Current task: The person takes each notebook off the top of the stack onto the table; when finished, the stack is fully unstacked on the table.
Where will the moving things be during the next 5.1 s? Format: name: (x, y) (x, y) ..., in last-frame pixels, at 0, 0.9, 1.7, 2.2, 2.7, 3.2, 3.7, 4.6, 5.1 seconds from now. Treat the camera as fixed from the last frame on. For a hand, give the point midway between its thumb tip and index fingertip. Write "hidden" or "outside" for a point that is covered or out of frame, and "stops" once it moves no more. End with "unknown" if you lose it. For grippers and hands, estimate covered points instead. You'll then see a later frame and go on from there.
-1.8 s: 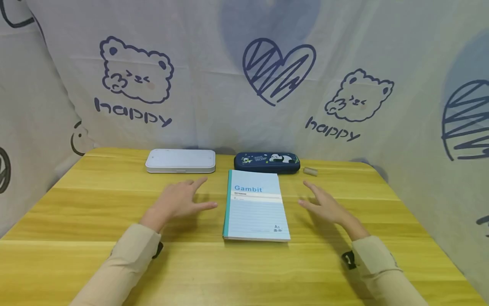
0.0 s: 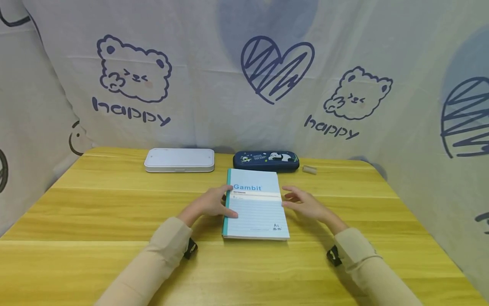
light blue Gambit notebook: (255, 202) (254, 201) (255, 203) (249, 201) (238, 198) (217, 191) (201, 191) (197, 201) (198, 202)
left hand: (235, 197) (231, 196) (231, 196) (227, 193) (218, 188) (198, 181) (179, 182) (180, 190) (180, 194)

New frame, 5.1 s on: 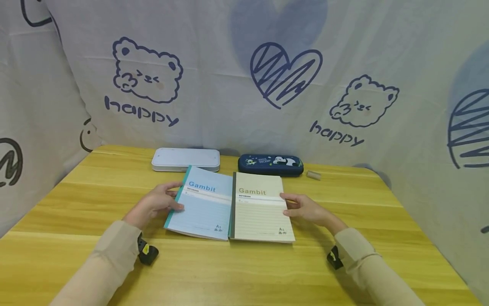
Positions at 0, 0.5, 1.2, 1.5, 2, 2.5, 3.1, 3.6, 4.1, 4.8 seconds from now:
beige Gambit notebook: (261, 206) (261, 206) (261, 206) (261, 206) (261, 206) (260, 206) (259, 206) (256, 205) (247, 205) (234, 197)
left hand: (185, 193) (186, 194) (205, 189) (221, 189) (238, 194) (243, 199) (241, 201) (239, 201) (230, 200) (220, 192)

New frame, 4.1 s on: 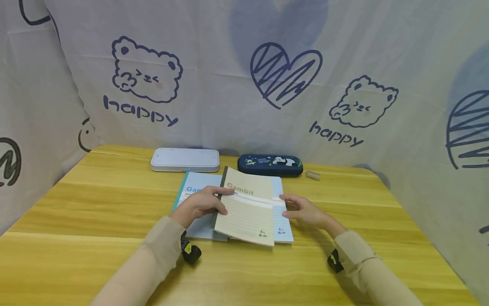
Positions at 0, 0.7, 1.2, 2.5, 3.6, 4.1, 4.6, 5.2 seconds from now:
beige Gambit notebook: (247, 205) (234, 198) (214, 188) (140, 191) (140, 200) (140, 202) stops
left hand: (230, 200) (219, 193) (200, 185) (129, 186) (131, 192) (128, 196) (126, 197) (130, 185)

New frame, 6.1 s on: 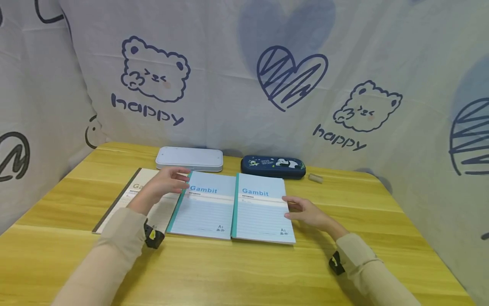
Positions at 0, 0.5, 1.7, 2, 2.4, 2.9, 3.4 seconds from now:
light blue Gambit notebook: (261, 207) (261, 207) (261, 207) (261, 206) (257, 204) (247, 198) (226, 185)
left hand: (192, 178) (223, 181) (247, 205) (246, 205) (239, 200) (230, 192) (206, 180)

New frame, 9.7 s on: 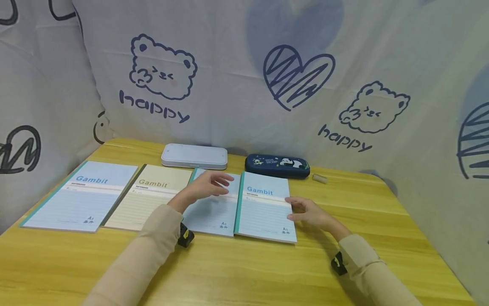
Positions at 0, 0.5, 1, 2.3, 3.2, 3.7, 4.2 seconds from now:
light blue Gambit notebook: (265, 206) (265, 206) (264, 205) (256, 204) (234, 199) (215, 213) (187, 226)
left hand: (230, 184) (244, 195) (248, 202) (241, 200) (214, 188) (196, 197) (167, 204)

